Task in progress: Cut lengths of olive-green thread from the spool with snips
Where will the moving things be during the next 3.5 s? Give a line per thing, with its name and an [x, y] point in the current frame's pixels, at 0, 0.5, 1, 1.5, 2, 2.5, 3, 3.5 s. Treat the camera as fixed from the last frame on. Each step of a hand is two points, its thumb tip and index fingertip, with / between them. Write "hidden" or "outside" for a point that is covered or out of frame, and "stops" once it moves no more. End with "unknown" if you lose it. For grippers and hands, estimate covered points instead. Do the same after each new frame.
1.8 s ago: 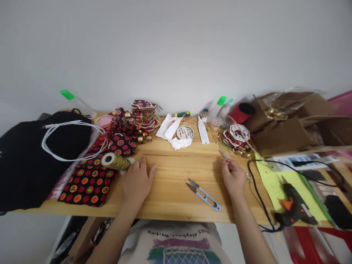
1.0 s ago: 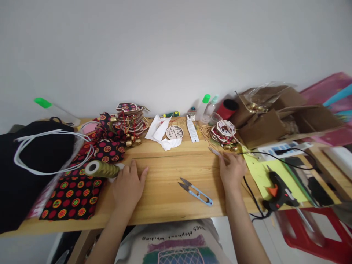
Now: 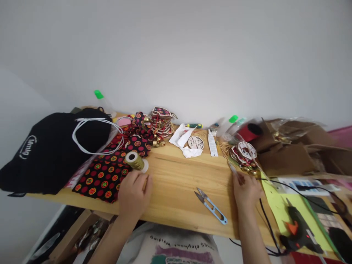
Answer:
length of olive-green thread: hidden hidden hidden [155, 148] [171, 157] [206, 162] stops
left hand: [149, 175]/[148, 178] [115, 153]/[112, 159] [114, 144]/[116, 147] [159, 146]/[153, 149] [135, 155]/[132, 158] [188, 159]/[191, 155] [161, 169]/[162, 172] [160, 170]/[161, 173]
right hand: [236, 172]/[238, 173] [239, 175]/[239, 174] [240, 174]/[238, 172] [152, 161]/[149, 153] [215, 152]/[208, 164] [222, 158]/[217, 171] [271, 155]/[264, 166] [267, 156]/[259, 168]

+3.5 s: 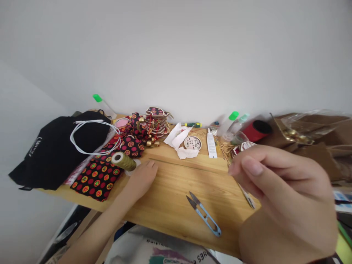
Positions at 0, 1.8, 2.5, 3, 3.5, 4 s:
length of olive-green thread: [193, 167] [174, 162] [159, 178] [150, 172] [159, 189] [166, 191]
left hand: [151, 171]/[154, 174] [160, 162]/[158, 161] [139, 161]/[137, 157] [129, 167]/[127, 165] [147, 185]/[142, 183] [157, 190]/[148, 186]
right hand: [243, 162]/[234, 176] [195, 166]/[187, 163] unknown

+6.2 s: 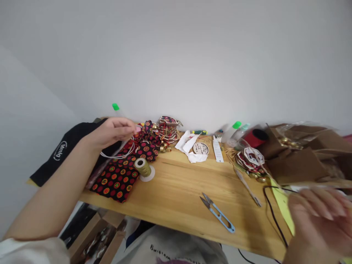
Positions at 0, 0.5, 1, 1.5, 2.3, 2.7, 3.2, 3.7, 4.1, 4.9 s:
length of olive-green thread: hidden hidden hidden [206, 180] [199, 172] [197, 170] stops

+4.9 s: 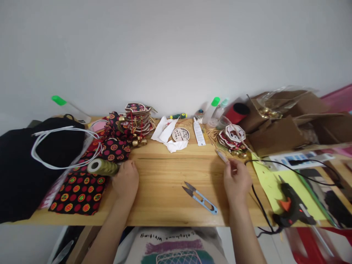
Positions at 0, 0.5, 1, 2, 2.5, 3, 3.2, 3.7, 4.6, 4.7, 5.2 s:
light blue thread snips: [200, 198] [194, 200] [185, 199] [139, 175] stops
right hand: [229, 164]/[228, 161] [198, 208]/[190, 192] [185, 203]/[181, 201] [137, 165]/[139, 176] [138, 169]/[137, 179] unknown

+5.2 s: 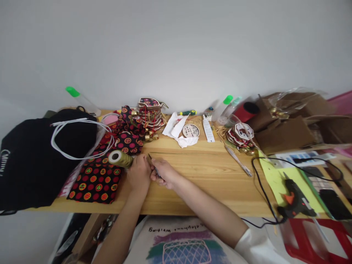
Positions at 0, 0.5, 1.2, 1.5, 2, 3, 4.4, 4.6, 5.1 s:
light blue thread snips: [154, 169] [154, 170] [152, 171] [193, 169] [223, 170] [218, 167] stops
left hand: [144, 157]/[145, 159] [144, 158]/[145, 159] [145, 161]/[144, 162] [146, 164]/[146, 155] [147, 164]/[148, 155] [149, 164]/[149, 155] stops
right hand: [153, 159]/[151, 167] [153, 159]/[151, 166] [151, 165]/[153, 176] [189, 172]/[194, 179] [229, 173]/[224, 164] [225, 170]/[222, 159] [223, 169]/[223, 157] [224, 169]/[223, 157] [225, 168]/[226, 158]

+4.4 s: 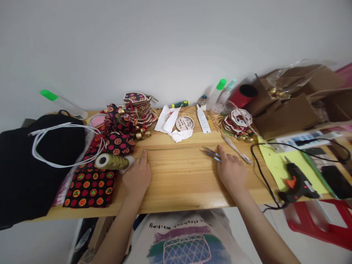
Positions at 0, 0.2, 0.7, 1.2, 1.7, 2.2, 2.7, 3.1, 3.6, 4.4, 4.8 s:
light blue thread snips: [215, 156] [215, 157] [216, 157] [216, 156] [226, 160] [207, 173] [203, 177] [207, 176] [227, 155] [223, 147] [222, 146]
left hand: [145, 163]/[143, 151] [145, 163]/[143, 151] [143, 163]/[142, 151] [142, 163]/[141, 152] [145, 163]/[148, 160] [176, 177]/[184, 175] [179, 181]/[187, 177] [173, 177]/[177, 182] [140, 159]/[141, 161] [139, 155]/[139, 157] [139, 155]/[139, 156]
right hand: [222, 159]/[221, 147] [222, 160]/[221, 147] [223, 159]/[224, 148] [222, 159]/[222, 148] [224, 160]/[225, 153] [197, 174]/[192, 176] [188, 180]/[189, 183] [199, 175]/[200, 176] [223, 154]/[223, 155] [222, 147]/[223, 146] [223, 148]/[224, 146]

